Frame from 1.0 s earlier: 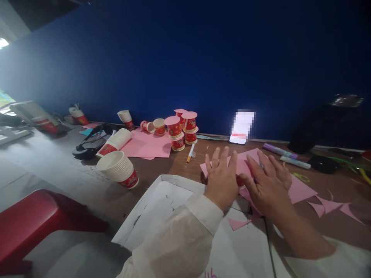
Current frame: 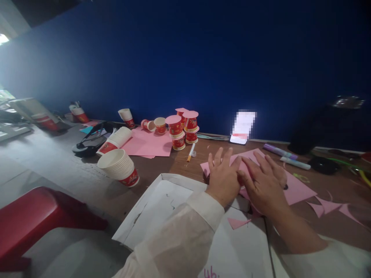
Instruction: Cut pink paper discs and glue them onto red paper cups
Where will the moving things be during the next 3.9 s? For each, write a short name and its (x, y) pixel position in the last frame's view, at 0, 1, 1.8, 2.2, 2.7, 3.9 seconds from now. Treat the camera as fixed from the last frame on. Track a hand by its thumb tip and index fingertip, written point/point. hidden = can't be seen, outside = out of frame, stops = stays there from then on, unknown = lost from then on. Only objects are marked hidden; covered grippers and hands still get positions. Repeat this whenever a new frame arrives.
red paper cup with pink disc lid: hidden hidden (241, 184) (241, 174) (245, 181) (246, 181)
left hand: (239, 172)/(241, 156) (237, 172)/(237, 155) (236, 175)/(233, 153) (230, 162)/(221, 147) (243, 170)/(232, 152) (246, 170)/(234, 153)
right hand: (242, 170)/(242, 158) (242, 171)/(247, 158) (243, 173)/(257, 155) (256, 167)/(260, 157) (249, 167)/(254, 158) (249, 168)/(254, 155)

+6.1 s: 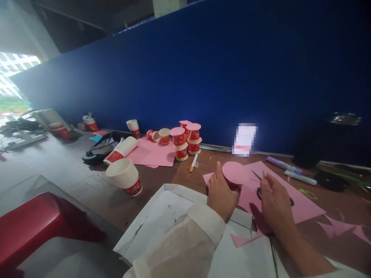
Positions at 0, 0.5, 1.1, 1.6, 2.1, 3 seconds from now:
red paper cup with pink disc lid: (235, 176) (228, 173) (213, 148) (209, 147) stops
left hand: (241, 186)/(220, 162) (236, 182)/(216, 160) (218, 155)/(204, 143) (214, 155)/(202, 144) (216, 161)/(214, 161) (183, 167)/(184, 168)
right hand: (262, 180)/(263, 173) (256, 181)/(256, 174) (251, 181)/(252, 175) (252, 181)/(252, 176) (252, 180)/(252, 176) (263, 181)/(262, 174)

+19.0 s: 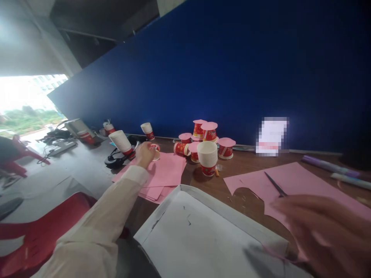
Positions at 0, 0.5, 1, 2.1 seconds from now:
red and yellow open paper cup: (181, 149) (186, 150) (178, 164) (261, 196)
left hand: (159, 146)/(158, 144) (185, 147)/(185, 146) (177, 164)/(175, 161) (236, 205)/(231, 199)
right hand: (277, 219)/(263, 210) (188, 201)/(182, 195) (180, 192)/(200, 161) (268, 204)/(318, 187)

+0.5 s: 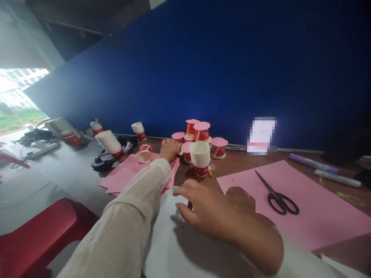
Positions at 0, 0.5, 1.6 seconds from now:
red and yellow open paper cup: (179, 150) (170, 166) (252, 196)
left hand: (177, 147)/(178, 146) (168, 166)/(167, 162) (228, 207)/(223, 200)
right hand: (180, 205)/(174, 198) (171, 196)/(192, 162) (259, 205)/(305, 185)

